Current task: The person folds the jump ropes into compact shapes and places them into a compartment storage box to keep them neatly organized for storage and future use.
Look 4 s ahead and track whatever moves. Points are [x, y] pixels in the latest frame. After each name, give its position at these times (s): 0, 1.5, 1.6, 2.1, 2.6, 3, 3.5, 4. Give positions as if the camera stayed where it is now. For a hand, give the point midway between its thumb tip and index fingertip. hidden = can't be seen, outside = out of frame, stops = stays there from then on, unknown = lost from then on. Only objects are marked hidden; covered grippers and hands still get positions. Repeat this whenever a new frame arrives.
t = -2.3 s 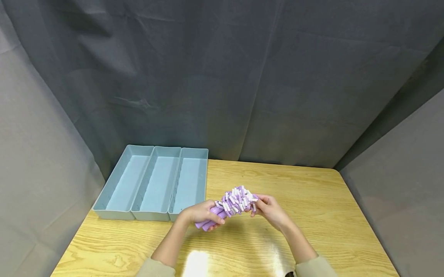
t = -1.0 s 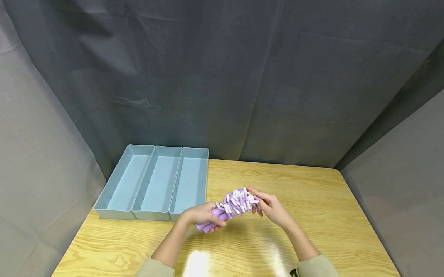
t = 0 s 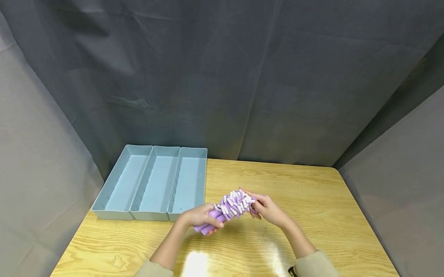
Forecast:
right hand: [251, 194] [254, 198] [253, 198] [257, 192] [257, 194] [258, 197] stops

